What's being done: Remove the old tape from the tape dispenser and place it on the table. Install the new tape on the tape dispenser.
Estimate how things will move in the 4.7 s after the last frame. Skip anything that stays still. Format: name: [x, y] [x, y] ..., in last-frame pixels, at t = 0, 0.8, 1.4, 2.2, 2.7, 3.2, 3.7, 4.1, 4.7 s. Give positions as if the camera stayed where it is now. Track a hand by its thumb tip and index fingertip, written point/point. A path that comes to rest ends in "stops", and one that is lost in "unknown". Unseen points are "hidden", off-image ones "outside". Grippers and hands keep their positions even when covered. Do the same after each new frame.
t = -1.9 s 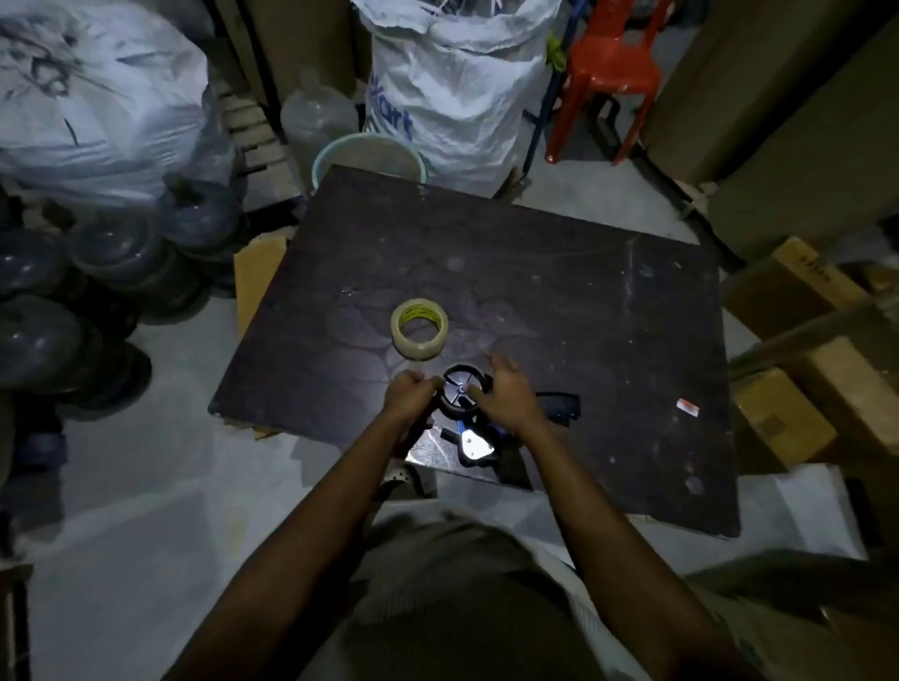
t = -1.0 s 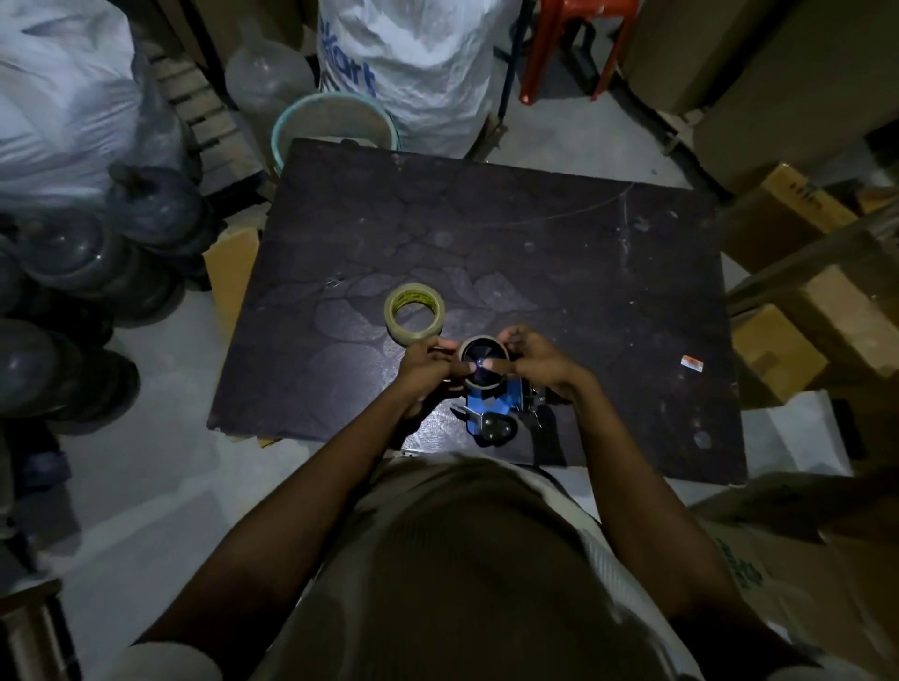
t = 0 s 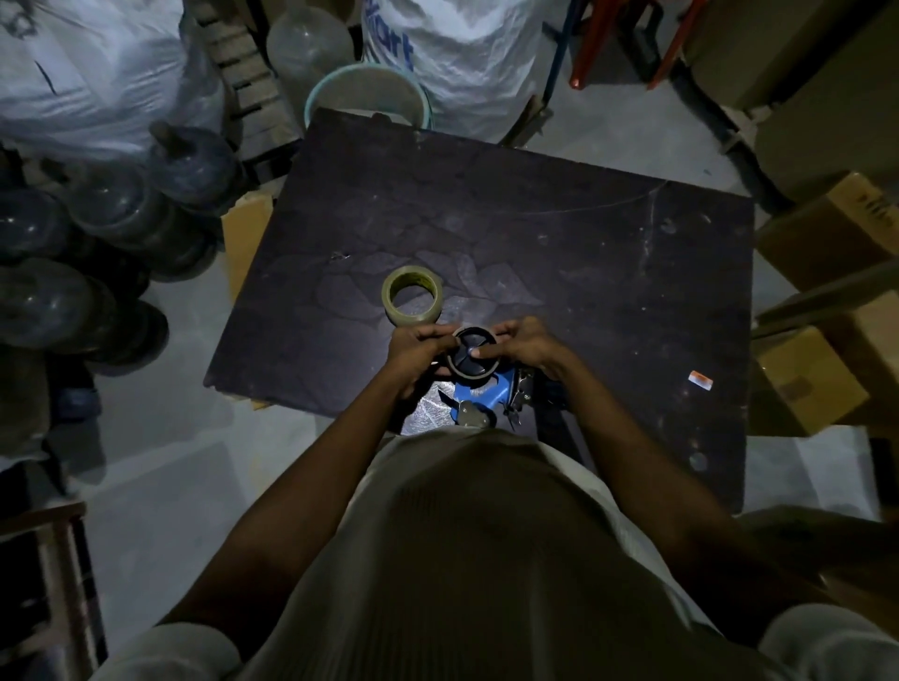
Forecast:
blue and black tape dispenser: [487, 389] [482, 390] [483, 377] [491, 363] [485, 369] stops
nearly empty cardboard tape roll: [473, 355] [467, 355] [473, 341] [542, 278] [605, 300] stops
full yellowish tape roll: [412, 295] [412, 295] [412, 295] [412, 295] [412, 295] [413, 296] [410, 292] [433, 254] [493, 272]
left hand: [456, 348]/[459, 339] [450, 347]/[453, 335] [455, 335]/[456, 320] [508, 271]/[500, 266] [487, 308]/[486, 308] [397, 301]/[386, 289] [369, 313]/[362, 301] [423, 258]/[425, 264] [476, 290]/[477, 285]
right hand: [475, 357]/[486, 344] [467, 358]/[488, 344] [470, 340]/[491, 323] [514, 310]/[551, 255] [577, 307]/[628, 285] [431, 306]/[446, 250] [393, 319]/[413, 301] [425, 247]/[430, 254] [484, 277]/[498, 273]

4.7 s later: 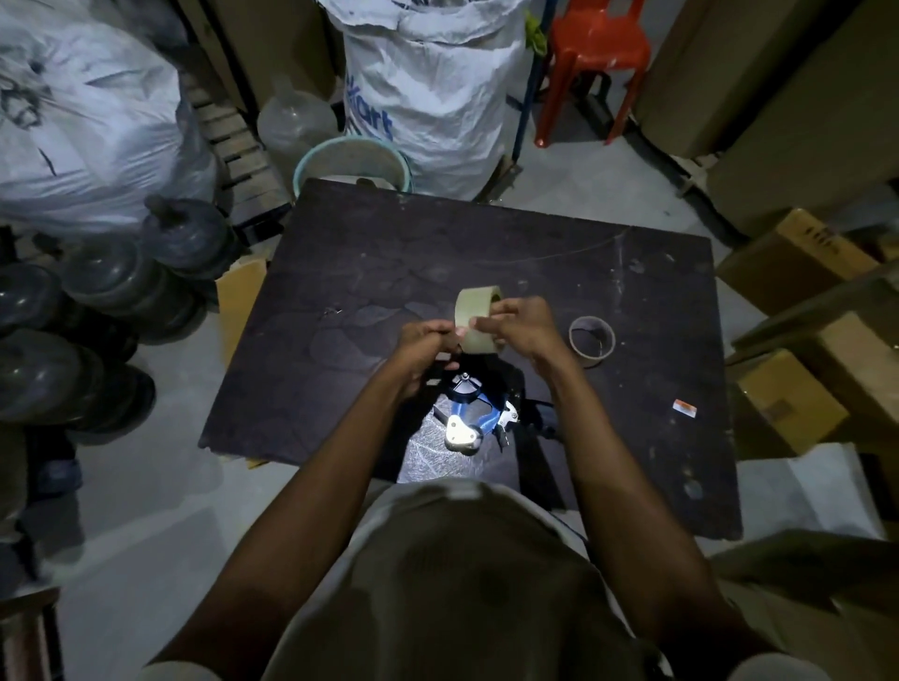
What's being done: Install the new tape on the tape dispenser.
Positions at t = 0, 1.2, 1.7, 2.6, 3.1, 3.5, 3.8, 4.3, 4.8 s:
full yellowish tape roll: [479, 319] [466, 370] [467, 371] [464, 377] [464, 376] [464, 376] [453, 381] [465, 378] [471, 368]
left hand: [464, 337]/[465, 332] [447, 375]/[441, 364] [448, 374]/[439, 361] [439, 380]/[439, 370] [434, 380]/[439, 377] [443, 389]/[449, 381] [475, 437]/[450, 392] [466, 447]/[439, 403] [467, 460]/[442, 394]
right hand: [471, 325]/[484, 320] [488, 361]/[495, 345] [488, 366]/[493, 356] [486, 368]/[489, 364] [485, 372]/[488, 367] [476, 394]/[484, 372] [459, 406]/[436, 353] [434, 380]/[460, 350] [500, 447]/[500, 366]

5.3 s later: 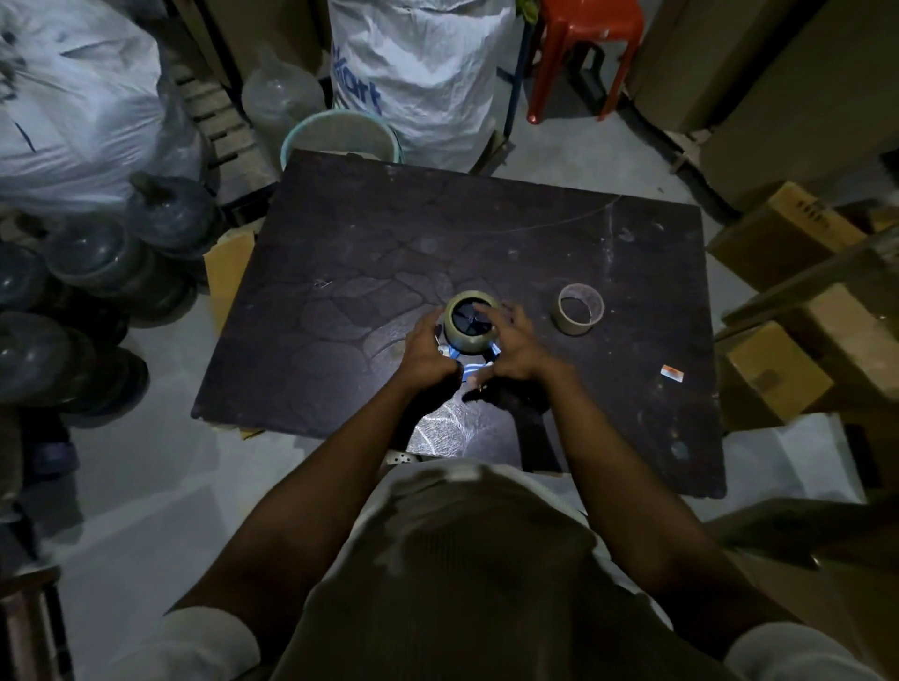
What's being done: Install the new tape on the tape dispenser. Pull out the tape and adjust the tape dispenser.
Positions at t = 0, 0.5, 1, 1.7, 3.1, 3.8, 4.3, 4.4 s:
left hand: [455, 376]/[448, 316] [478, 348]/[466, 313] [449, 373]/[448, 322] [480, 352]/[450, 338] [449, 353]/[446, 356] [451, 351]/[450, 354] stops
right hand: [471, 384]/[476, 309] [472, 350]/[487, 349] [442, 334]/[476, 309] [475, 350]/[465, 315] [463, 395]/[463, 371] [485, 396]/[468, 400] [470, 365]/[471, 301] [465, 371]/[463, 308]

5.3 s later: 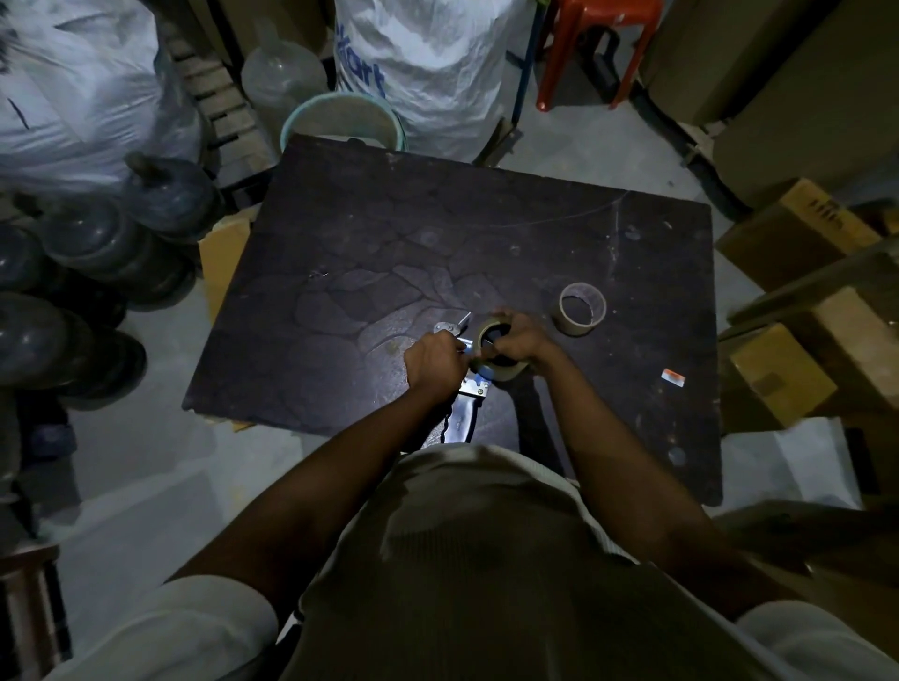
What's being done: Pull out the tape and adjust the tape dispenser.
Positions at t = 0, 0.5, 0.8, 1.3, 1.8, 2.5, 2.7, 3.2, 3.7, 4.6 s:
blue and black tape dispenser: [469, 368] [472, 367] [470, 368] [471, 370] [469, 376] [467, 382] [466, 390] [465, 394] [455, 372] [453, 351]
full yellowish tape roll: [500, 347] [497, 349] [497, 349] [498, 358] [500, 365] [497, 373] [499, 380] [500, 384] [484, 347] [468, 310]
left hand: [471, 354]/[463, 362] [463, 360]/[453, 360] [463, 362]/[439, 377] [466, 367]/[460, 364] [462, 371]/[460, 383] [468, 381]/[454, 378] [461, 381]/[458, 383] [455, 384]/[450, 385] [445, 368]/[443, 380] [449, 345]/[440, 355]
right hand: [481, 355]/[492, 317] [478, 364]/[481, 315] [493, 340]/[473, 303] [460, 348]/[426, 329] [462, 355]/[427, 337] [444, 370]/[422, 352] [444, 373]/[425, 352] [444, 374]/[419, 361] [472, 375]/[497, 415] [457, 397]/[459, 405]

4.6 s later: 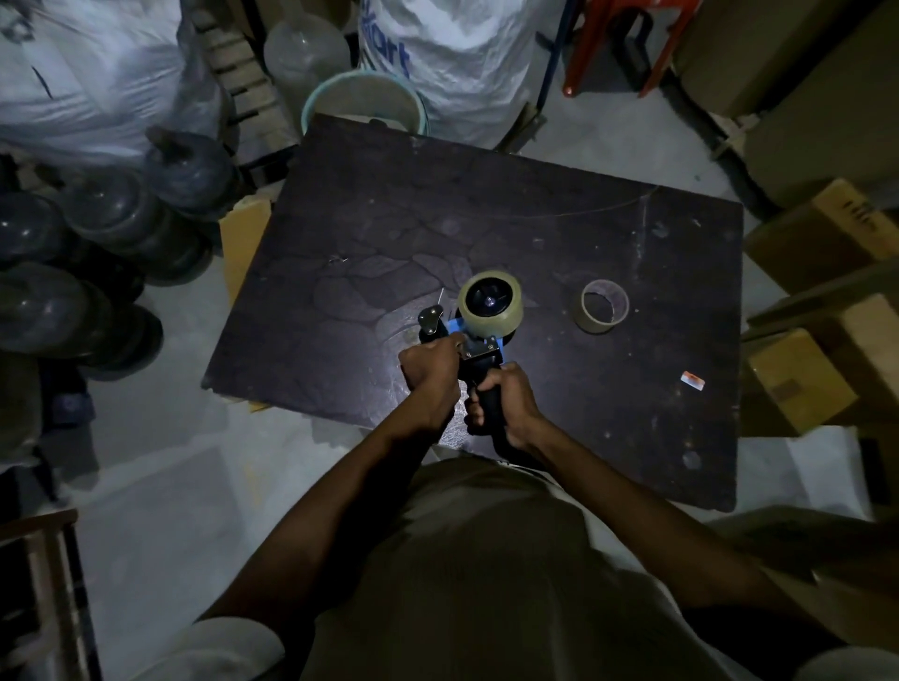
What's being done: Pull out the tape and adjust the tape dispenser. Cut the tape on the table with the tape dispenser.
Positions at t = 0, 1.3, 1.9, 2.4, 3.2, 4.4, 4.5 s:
blue and black tape dispenser: [473, 344] [510, 330] [538, 310] [541, 311] [541, 311] [494, 340] [495, 340]
full yellowish tape roll: [490, 303] [531, 292] [567, 276] [569, 275] [575, 274] [505, 306] [505, 306]
left hand: [469, 338]/[459, 347] [479, 328]/[481, 331] [492, 313]/[510, 308] [512, 309]/[501, 300] [491, 311]/[492, 308] [387, 368]/[388, 368] [390, 368]/[391, 368]
right hand: [475, 391]/[476, 399] [525, 364]/[519, 378] [545, 348]/[537, 355] [547, 349]/[539, 354] [549, 326]/[549, 331] [496, 376]/[519, 374] [495, 380]/[532, 348]

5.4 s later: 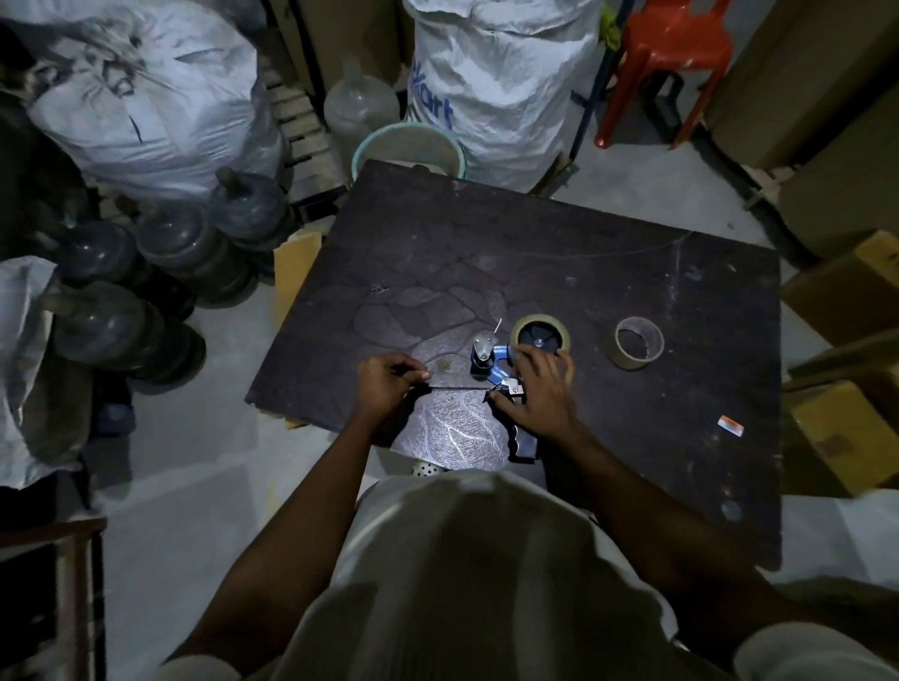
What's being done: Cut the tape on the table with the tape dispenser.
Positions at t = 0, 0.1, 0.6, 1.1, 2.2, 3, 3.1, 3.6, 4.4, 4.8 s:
blue and black tape dispenser: [513, 372] [510, 371] [513, 371] [505, 368] [508, 374] [574, 403] [585, 418] [583, 465] [579, 461] [580, 469]
full yellowish tape roll: [539, 340] [540, 342] [538, 344] [534, 346] [531, 347] [613, 359] [624, 378] [600, 435] [597, 421] [597, 430]
left hand: [423, 380]/[420, 379] [426, 379]/[426, 376] [415, 352]/[414, 353] [411, 341]/[408, 343] [424, 339]/[420, 340] [496, 327]/[500, 337] [521, 344]/[524, 346] [577, 387]/[576, 380] [528, 428]/[554, 404] [511, 462]/[553, 396]
right hand: [495, 391]/[511, 359] [492, 390]/[513, 361] [490, 398]/[548, 382] [480, 391]/[527, 389] [486, 389]/[531, 406] [552, 450]/[566, 453] [564, 465]/[579, 468] [562, 509]/[578, 514] [554, 497]/[554, 503] [576, 474]/[568, 519]

